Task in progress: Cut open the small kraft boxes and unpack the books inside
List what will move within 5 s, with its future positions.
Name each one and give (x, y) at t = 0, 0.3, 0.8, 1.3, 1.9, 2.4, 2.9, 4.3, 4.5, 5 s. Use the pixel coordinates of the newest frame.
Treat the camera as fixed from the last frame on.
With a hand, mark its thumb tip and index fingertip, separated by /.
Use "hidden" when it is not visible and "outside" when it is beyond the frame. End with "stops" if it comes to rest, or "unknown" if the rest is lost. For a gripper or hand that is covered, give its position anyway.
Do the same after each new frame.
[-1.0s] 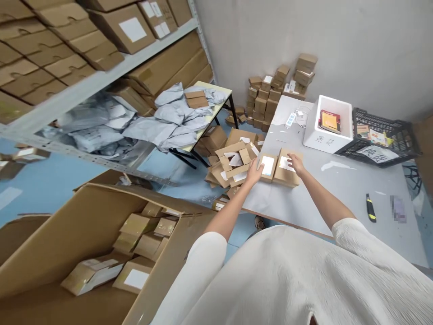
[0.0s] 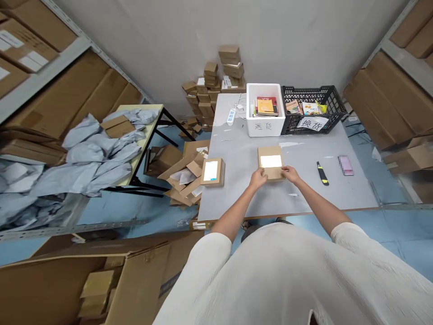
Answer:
taped kraft box with white labels: (271, 162) (281, 162) (283, 161) (281, 162) (290, 163) (291, 163) (289, 158) (290, 159) (289, 158) (289, 169)
left hand: (265, 176)/(265, 168) (277, 176)/(278, 169) (278, 177)/(280, 171) (283, 179)/(285, 173) (279, 169)/(282, 167) (280, 162)/(278, 155) (277, 156)/(270, 146) (277, 161)/(274, 152) (276, 165)/(272, 158) (276, 168)/(268, 159)
right hand: (282, 172)/(281, 169) (292, 172)/(290, 169) (293, 166)/(291, 161) (284, 157)/(281, 151) (296, 168)/(301, 165) (300, 161)/(301, 155) (301, 156)/(306, 147) (304, 161)/(305, 154) (303, 163)/(304, 158) (303, 165)/(303, 160)

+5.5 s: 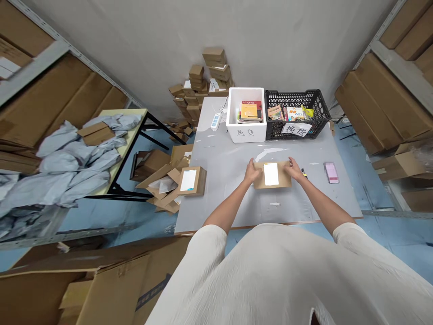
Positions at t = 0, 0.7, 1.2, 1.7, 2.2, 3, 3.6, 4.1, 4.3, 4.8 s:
taped kraft box with white labels: (272, 175) (273, 165) (266, 162) (255, 160) (264, 163) (259, 160) (263, 168) (268, 171) stops
right hand: (283, 166)/(287, 157) (289, 171)/(289, 166) (282, 166)/(283, 161) (262, 168)/(263, 161) (273, 168)/(273, 159) (270, 170)/(270, 165) (280, 177)/(279, 172) (301, 179)/(300, 176) (302, 183)/(303, 180) (303, 185)/(305, 181)

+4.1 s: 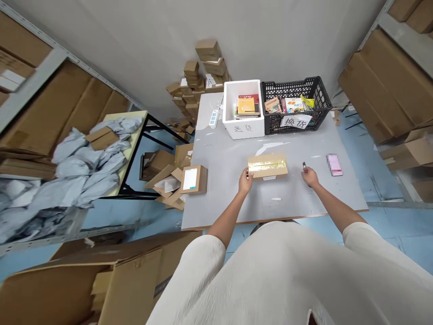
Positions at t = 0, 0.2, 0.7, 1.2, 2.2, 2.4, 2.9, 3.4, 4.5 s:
black and yellow utility knife: (306, 171) (307, 171) (306, 172) (292, 154) (260, 168) (260, 168) (257, 165) (260, 165) (294, 161)
left hand: (252, 172)/(250, 167) (252, 172)/(249, 167) (251, 173)/(247, 168) (253, 174)/(256, 171) stops
right hand: (302, 172)/(301, 170) (304, 176)/(305, 174) (305, 178)/(307, 174) (291, 156)/(292, 155) (266, 169)/(265, 168) (266, 169)/(265, 168) (264, 164)/(264, 165) (267, 165)/(267, 165) (297, 162)/(295, 163)

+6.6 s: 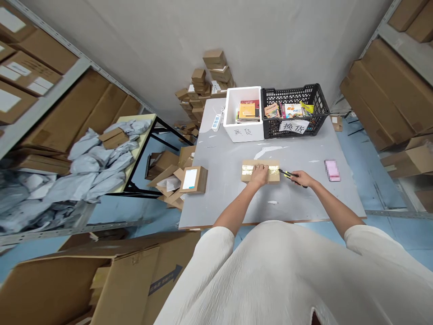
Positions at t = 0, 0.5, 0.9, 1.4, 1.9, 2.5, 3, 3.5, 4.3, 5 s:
black and yellow utility knife: (290, 176) (292, 181) (290, 181) (294, 180) (293, 174) (286, 172) (287, 172) (294, 164) (270, 165) (274, 168)
left hand: (267, 184)/(267, 171) (267, 183)/(267, 171) (266, 182)/(268, 170) (266, 181)/(268, 168) (266, 169)/(270, 162) (268, 168)/(269, 160) (267, 169)/(269, 159) (268, 169)/(268, 161) (256, 177)/(254, 174) (251, 177)/(254, 171)
right hand: (287, 178)/(292, 180) (285, 180)/(290, 182) (284, 180)/(288, 181) (287, 180)/(292, 182) (293, 176)/(290, 174) (289, 176)/(284, 171) (288, 175)/(285, 170) (296, 168)/(296, 161) (271, 169)/(271, 167) (275, 173)/(275, 171)

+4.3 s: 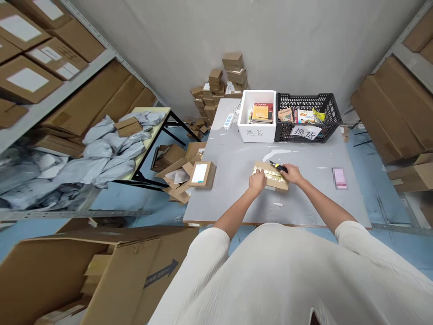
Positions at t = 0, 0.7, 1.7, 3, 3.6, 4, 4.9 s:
taped kraft box with white labels: (271, 176) (272, 172) (266, 171) stops
black and yellow utility knife: (279, 167) (283, 170) (284, 166) (292, 170) (296, 176) (297, 175) (290, 176)
left hand: (266, 177)/(263, 175) (261, 177)/(264, 171) (267, 185)/(273, 168) (271, 182)/(273, 172) (271, 182)/(273, 172) (274, 175)/(273, 163) (271, 171)/(274, 161)
right hand: (281, 171)/(280, 169) (284, 175)/(284, 173) (284, 170)/(285, 170) (293, 172)/(292, 172) (289, 178)/(292, 177) (291, 174)/(295, 176) (291, 178)/(288, 174)

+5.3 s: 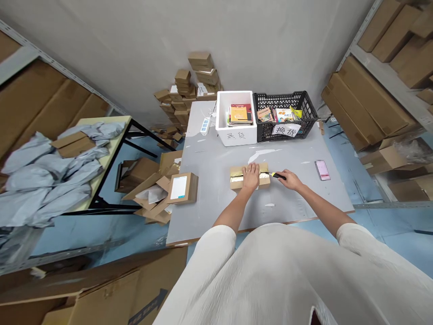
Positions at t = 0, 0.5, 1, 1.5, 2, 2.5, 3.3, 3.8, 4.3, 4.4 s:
taped kraft box with white labels: (250, 176) (250, 177) (250, 177) (250, 178) (251, 178) (251, 178) (254, 166) (256, 168) (260, 177) (260, 174)
black and yellow utility knife: (277, 175) (277, 175) (278, 174) (282, 167) (280, 171) (270, 174) (275, 171) (276, 170) (282, 166) (282, 164)
left hand: (259, 175)/(261, 163) (259, 175)/(260, 164) (258, 174)/(260, 165) (258, 175)/(260, 166) (256, 180)/(252, 169) (246, 191)/(238, 176) (246, 182)/(239, 172) (246, 182)/(235, 174) (242, 177)/(237, 171) (243, 179)/(239, 171)
right hand: (279, 178)/(275, 173) (279, 178)/(275, 172) (279, 176)/(275, 172) (285, 172)/(281, 167) (280, 175)/(279, 171) (270, 179)/(270, 176) (274, 173)/(276, 173) (274, 173)/(275, 172) (279, 166)/(280, 165) (280, 164)/(280, 163)

